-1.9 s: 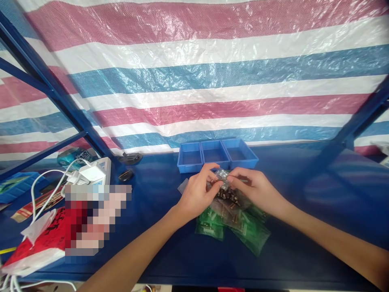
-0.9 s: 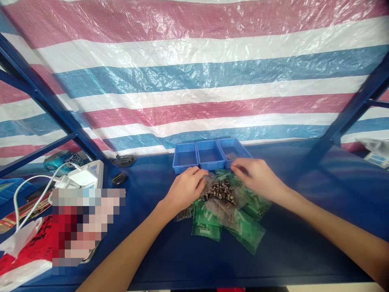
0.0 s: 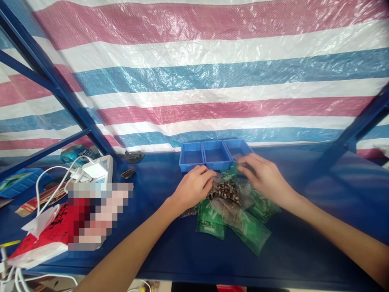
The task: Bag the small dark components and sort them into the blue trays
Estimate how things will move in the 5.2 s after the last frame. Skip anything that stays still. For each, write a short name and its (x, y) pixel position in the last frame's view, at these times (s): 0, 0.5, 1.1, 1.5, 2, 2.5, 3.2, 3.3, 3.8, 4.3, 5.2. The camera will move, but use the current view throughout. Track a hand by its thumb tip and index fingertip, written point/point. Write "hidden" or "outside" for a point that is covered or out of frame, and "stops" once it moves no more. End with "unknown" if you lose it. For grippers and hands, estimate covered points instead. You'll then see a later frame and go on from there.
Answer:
small green bag: (231, 172) (230, 172) (223, 174) (228, 178) (229, 176) (220, 170) (224, 176) (225, 174) (227, 182) (194, 154) hidden
left hand: (212, 178)/(217, 176) (216, 181)/(225, 176) (217, 178)/(221, 171) (224, 187)/(226, 174) (221, 184)/(231, 172) (220, 178)/(220, 160) (217, 176)/(223, 172) (218, 176)/(222, 169) (220, 186)/(232, 175) (192, 156)/(190, 149) (201, 164)/(210, 161)
right hand: (242, 166)/(236, 167) (233, 175)/(231, 171) (230, 180)/(228, 175) (232, 176)/(242, 185) (235, 175)/(236, 184) (234, 179)/(227, 181) (233, 177)/(229, 179) (233, 175)/(237, 185) (233, 178)/(232, 189) (230, 183)/(223, 176) (238, 171)/(230, 161)

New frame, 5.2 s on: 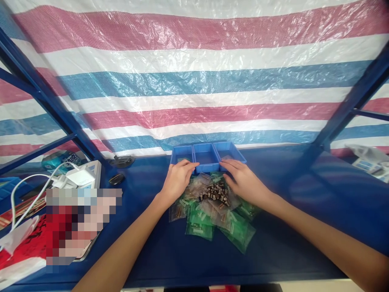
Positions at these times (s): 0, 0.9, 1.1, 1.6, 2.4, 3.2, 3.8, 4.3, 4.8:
left hand: (191, 167)/(200, 164) (195, 170)/(200, 166) (205, 180)/(208, 180) (206, 182)/(209, 182) (214, 186)/(213, 182) (211, 186)/(214, 182) (215, 188)/(209, 190) (213, 186)/(215, 182) (213, 182)/(214, 184)
right hand: (226, 173)/(218, 164) (221, 183)/(213, 181) (219, 187)/(213, 187) (218, 185)/(217, 188) (217, 180)/(216, 186) (218, 186)/(219, 188) (221, 184)/(215, 185) stops

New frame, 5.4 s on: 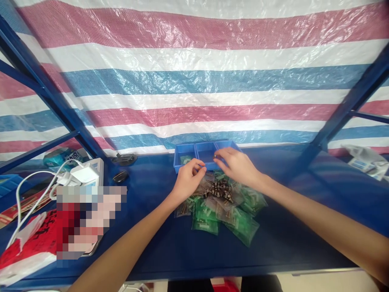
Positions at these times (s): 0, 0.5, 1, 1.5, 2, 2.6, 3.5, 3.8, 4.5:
small clear bag of parts: hidden (214, 176) (215, 175) (217, 176) (219, 175) (219, 173) (219, 174) (219, 173) (231, 157)
left hand: (206, 168)/(206, 168) (207, 176)/(209, 174) (211, 180)/(212, 176) (211, 174)/(214, 176) (216, 181)/(217, 174) (214, 180)/(219, 168) (222, 185)/(217, 171) (216, 178)/(216, 178) (211, 175)/(213, 170)
right hand: (216, 161)/(214, 158) (224, 180)/(222, 179) (221, 183)/(218, 184) (221, 179)/(216, 174) (223, 171)/(222, 181) (228, 171)/(219, 170) (223, 174)/(226, 181) (222, 176)/(220, 180) (235, 161)/(231, 159)

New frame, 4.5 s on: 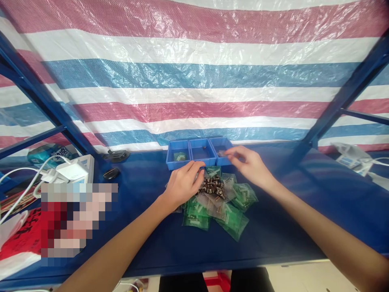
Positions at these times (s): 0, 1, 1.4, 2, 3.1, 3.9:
left hand: (203, 172)/(205, 166) (203, 176)/(205, 177) (202, 176)/(212, 171) (199, 175)/(214, 165) (201, 171)/(209, 163) (209, 179)/(214, 170)
right hand: (228, 158)/(224, 155) (222, 165)/(214, 165) (223, 163)/(214, 161) (213, 172)/(213, 171) (219, 165)/(217, 175) (222, 172)/(215, 177)

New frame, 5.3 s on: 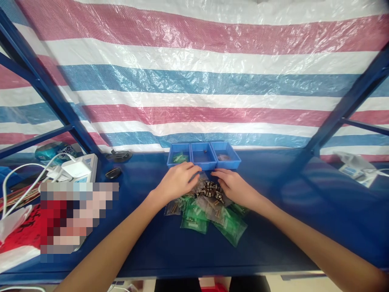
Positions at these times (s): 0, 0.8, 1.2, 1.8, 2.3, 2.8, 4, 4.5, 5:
small dark component: hidden hidden hidden hidden hidden (214, 175) (209, 177) (207, 179) (209, 176)
left hand: (198, 174)/(201, 171) (204, 183)/(205, 181) (204, 183)/(204, 182) (203, 182)/(203, 183) (202, 182)/(205, 179) (201, 178)/(203, 176) (208, 182)/(208, 178) (206, 182)/(206, 182) (208, 180)/(206, 176)
right hand: (220, 179)/(209, 175) (217, 183)/(209, 182) (216, 182)/(212, 186) (217, 182)/(210, 181) (215, 181)/(210, 181) (217, 177)/(215, 179) (209, 180)/(208, 175) (211, 180)/(206, 179) (212, 177)/(208, 174)

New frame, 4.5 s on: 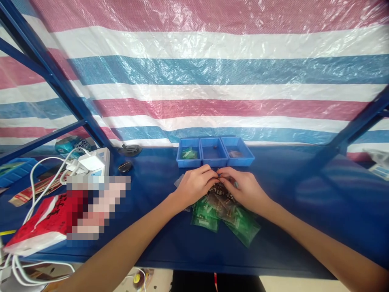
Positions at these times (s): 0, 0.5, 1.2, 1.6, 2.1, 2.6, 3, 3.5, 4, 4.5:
small dark component: (218, 176) (221, 173) (221, 173) (223, 173) (219, 173) (222, 176) (219, 144) (213, 146) stops
left hand: (218, 179)/(217, 179) (220, 177)/(218, 174) (222, 174)/(220, 177) (224, 179)/(225, 171) (221, 175)/(223, 174) (223, 178)/(223, 183) (210, 173)/(211, 175) stops
right hand: (223, 178)/(217, 176) (225, 175)/(220, 171) (224, 178)/(222, 174) (226, 174)/(228, 180) (224, 177)/(221, 177) (224, 182)/(224, 181) (225, 157)/(218, 148) (230, 178)/(221, 173) (242, 178)/(243, 176) (243, 173)/(245, 178)

